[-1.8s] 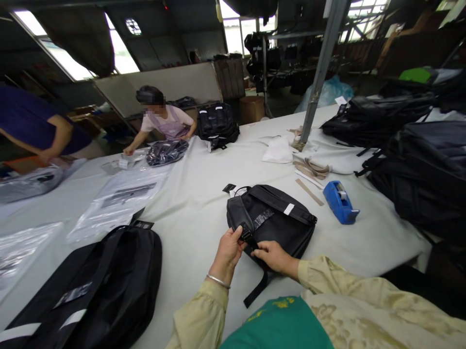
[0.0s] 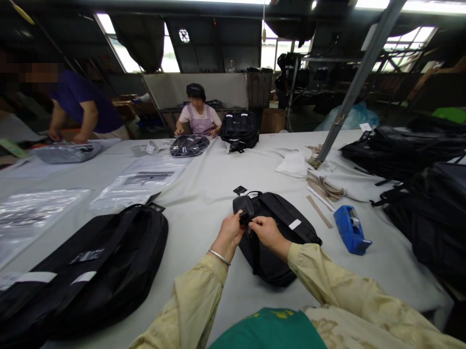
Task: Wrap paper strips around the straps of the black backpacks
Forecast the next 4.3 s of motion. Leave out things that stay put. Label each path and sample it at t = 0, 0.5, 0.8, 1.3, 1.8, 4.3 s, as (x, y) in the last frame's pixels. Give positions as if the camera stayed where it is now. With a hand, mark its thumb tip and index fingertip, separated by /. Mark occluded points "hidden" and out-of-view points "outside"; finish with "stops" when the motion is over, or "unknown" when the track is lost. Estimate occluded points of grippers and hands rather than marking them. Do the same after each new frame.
left hand: (243, 210)/(241, 214) (240, 199)/(239, 200) (239, 199)/(239, 199) (241, 202)/(240, 203) (242, 253)/(242, 263) (241, 245)/(238, 247)
right hand: (250, 225)/(250, 230) (248, 232)/(251, 237) (245, 233)/(252, 238) (248, 238)/(252, 239) (256, 243)/(248, 224) (285, 230)/(285, 234)

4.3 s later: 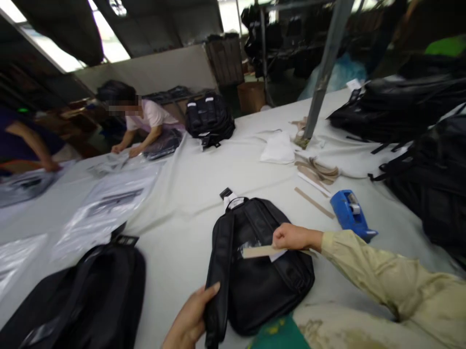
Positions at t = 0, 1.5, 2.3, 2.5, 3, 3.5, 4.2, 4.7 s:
black backpack: (258, 267) (257, 262) (253, 258) (255, 258) (252, 257) (259, 259) (254, 267) (256, 266)
paper strip: (261, 252) (220, 292) (219, 294) (225, 296) (223, 294) (223, 286) stops
left hand: (222, 286)/(221, 286) (225, 297)/(225, 299) (221, 291)/(227, 297) (223, 291)/(227, 303) (220, 292)/(225, 302) (219, 288)/(225, 293) (223, 288)/(224, 293) unknown
right hand: (276, 246)/(278, 249) (238, 285)/(238, 287) (210, 296)/(191, 291) (211, 294)/(207, 296) (216, 297)/(221, 295) (223, 291)/(222, 284) (327, 215)/(328, 205) (366, 220)/(366, 222)

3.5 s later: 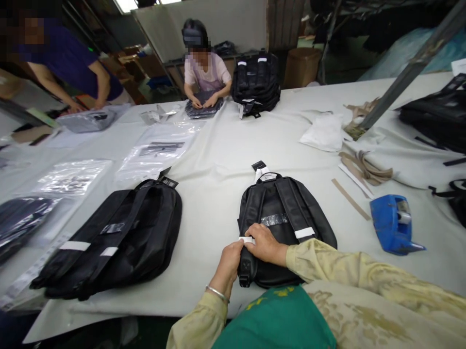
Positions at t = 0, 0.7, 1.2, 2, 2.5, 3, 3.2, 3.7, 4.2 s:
black backpack: (284, 230) (275, 235) (277, 234) (282, 233) (284, 232) (282, 233) (283, 232) (285, 233) (287, 232)
right hand: (246, 243)/(246, 238) (370, 213)/(374, 203) (412, 232)/(409, 234) (327, 244)/(327, 251) (256, 245)/(258, 249) (253, 247)/(260, 251) (256, 248)/(259, 250) (257, 246)/(260, 246) (257, 242)/(263, 245)

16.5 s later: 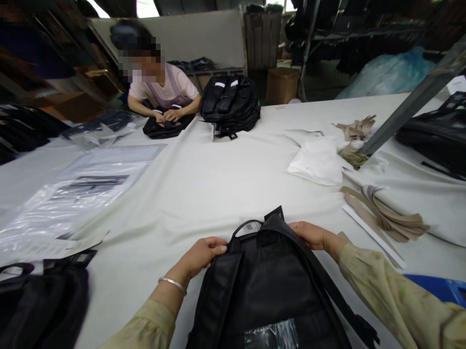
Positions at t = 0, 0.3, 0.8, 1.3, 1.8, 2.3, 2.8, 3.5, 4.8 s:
black backpack: (269, 296) (268, 295) (268, 297) (271, 300) (272, 316) outside outside outside outside
left hand: (228, 248)/(229, 245) (236, 251)/(237, 241) (238, 275)/(235, 254) (235, 249)/(229, 248) (239, 265)/(232, 249) outside outside outside outside
right hand: (286, 231)/(283, 237) (281, 245)/(276, 241) (281, 251)/(281, 247) (287, 237)/(286, 238) (255, 304)/(244, 273) outside/(255, 316) outside outside outside

